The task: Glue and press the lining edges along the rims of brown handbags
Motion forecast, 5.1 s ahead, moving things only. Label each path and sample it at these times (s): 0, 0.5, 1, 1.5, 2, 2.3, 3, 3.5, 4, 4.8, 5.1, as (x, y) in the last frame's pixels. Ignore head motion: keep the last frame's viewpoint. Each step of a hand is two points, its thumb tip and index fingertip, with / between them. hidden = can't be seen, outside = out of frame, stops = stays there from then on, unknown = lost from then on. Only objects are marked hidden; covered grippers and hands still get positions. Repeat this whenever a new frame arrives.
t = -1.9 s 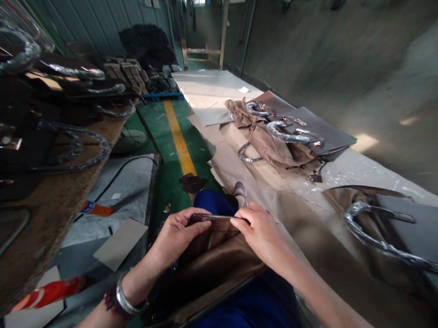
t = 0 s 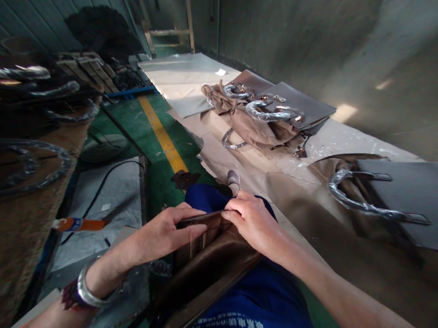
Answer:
brown handbag with brown fabric lining: (211, 264) (212, 270) (210, 278) (208, 271) (209, 272) (208, 269) (207, 253) (213, 251) (215, 255) (225, 258) (223, 270)
left hand: (206, 226)/(213, 222) (200, 217)/(204, 219) (196, 216)/(201, 215) (197, 220)/(202, 221) (199, 223)/(206, 225) (198, 220)/(202, 230) (197, 216)/(200, 215) (202, 212)/(201, 215) (206, 210)/(201, 222) (214, 208)/(217, 210) (217, 210)/(217, 211)
right hand: (224, 212)/(226, 222) (234, 213)/(233, 208) (227, 225)/(232, 233) (231, 213)/(235, 218) (230, 211)/(234, 217) (230, 210)/(236, 217) (224, 203)/(228, 209) (223, 203)/(226, 205) (227, 206)/(227, 206) (239, 214)/(244, 216) (246, 216)/(249, 210)

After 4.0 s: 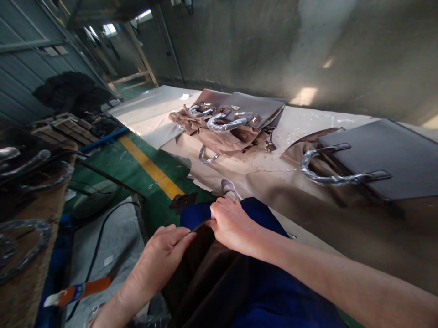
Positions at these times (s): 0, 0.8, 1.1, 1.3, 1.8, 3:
brown handbag with brown fabric lining: (211, 276) (220, 277) (221, 289) (221, 293) (219, 293) (210, 290)
left hand: (192, 233)/(193, 246) (201, 227)/(206, 229) (203, 229)/(206, 230) (203, 228)/(205, 228) (201, 227)/(202, 228) (195, 233)/(200, 240)
right hand: (213, 221)/(213, 221) (224, 226)/(228, 227) (232, 225)/(232, 219) (234, 224)/(233, 219) (230, 225)/(235, 227) (220, 216)/(227, 221)

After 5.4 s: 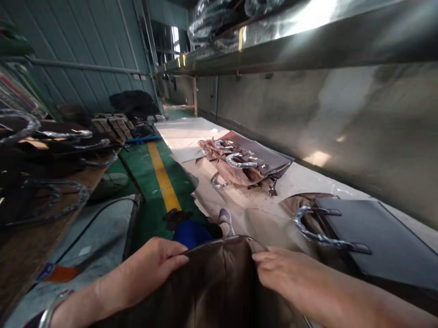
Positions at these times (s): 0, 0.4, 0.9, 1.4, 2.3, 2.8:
brown handbag with brown fabric lining: (216, 290) (208, 294) (191, 303) (194, 297) (204, 296) (202, 297)
right hand: (264, 282)/(259, 292) (229, 239)/(224, 233) (200, 245)/(202, 247) (198, 234)/(206, 243) (212, 240)/(221, 244) (225, 234)/(225, 242)

